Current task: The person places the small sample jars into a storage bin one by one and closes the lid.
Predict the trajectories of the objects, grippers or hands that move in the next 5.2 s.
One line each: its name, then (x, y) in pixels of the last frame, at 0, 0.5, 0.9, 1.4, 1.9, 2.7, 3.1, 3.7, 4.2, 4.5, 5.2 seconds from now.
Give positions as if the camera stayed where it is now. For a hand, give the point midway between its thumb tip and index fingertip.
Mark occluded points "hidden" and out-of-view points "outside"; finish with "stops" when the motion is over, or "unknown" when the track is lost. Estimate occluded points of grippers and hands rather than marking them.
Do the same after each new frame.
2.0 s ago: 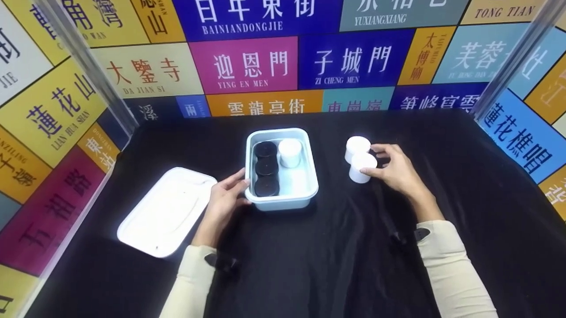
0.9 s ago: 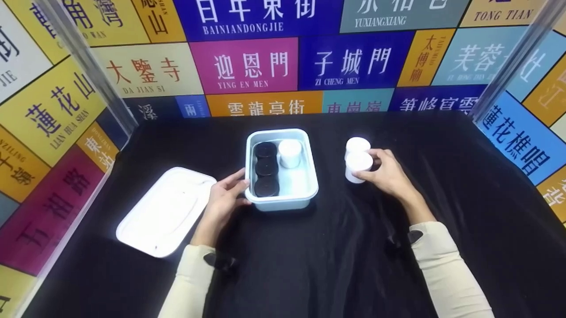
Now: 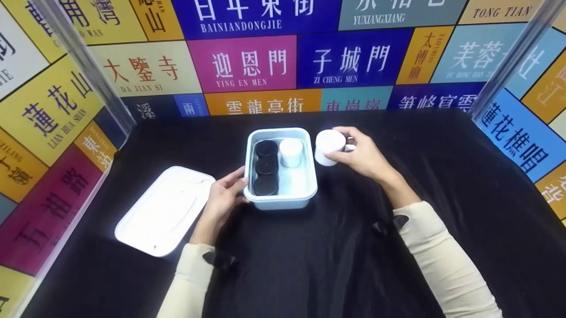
small white jar: (329, 147) (305, 143) (294, 150) (290, 160) (289, 168) stops
right hand: (335, 140) (310, 137) (299, 145) (294, 154) (296, 162) (300, 155) (315, 145) (350, 134) (362, 136) (364, 140) (357, 132)

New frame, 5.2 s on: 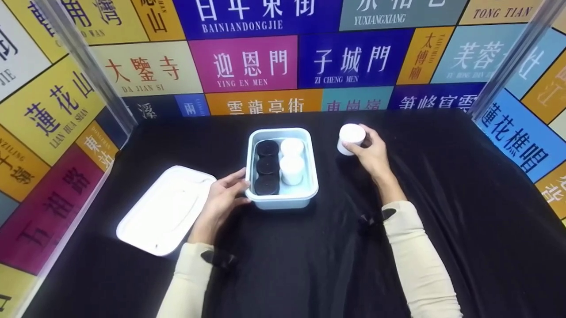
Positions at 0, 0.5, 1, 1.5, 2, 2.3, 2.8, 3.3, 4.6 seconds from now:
small white jar: (350, 139) (335, 135) (311, 145) (296, 163) (291, 175) (291, 179) (291, 182) stops
left hand: (254, 172) (254, 171) (254, 171) (253, 172) (254, 172) (253, 172) (254, 172) (254, 172) (193, 163)
right hand: (358, 132) (341, 127) (316, 138) (298, 153) (294, 167) (296, 174) (299, 179) (300, 179) (248, 181)

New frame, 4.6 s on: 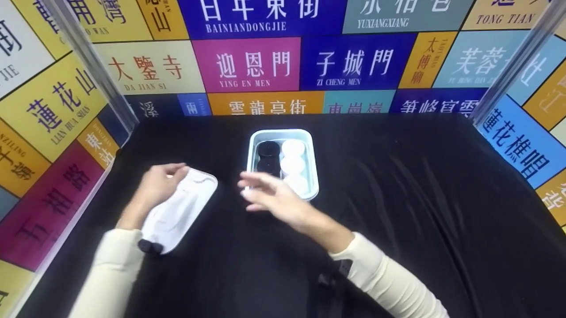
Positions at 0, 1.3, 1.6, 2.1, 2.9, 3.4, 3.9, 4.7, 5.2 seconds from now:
white plastic bin lid: (172, 210) (172, 204) (175, 188) (187, 156) (248, 121) (281, 120) (289, 129) (288, 153) (281, 161)
left hand: (194, 162) (158, 172) (158, 160) (159, 134) (214, 121) (241, 117) (253, 123) (261, 149) (256, 166)
right hand: (249, 181) (208, 200) (210, 188) (225, 161) (297, 120) (333, 106) (338, 113) (326, 146) (311, 164)

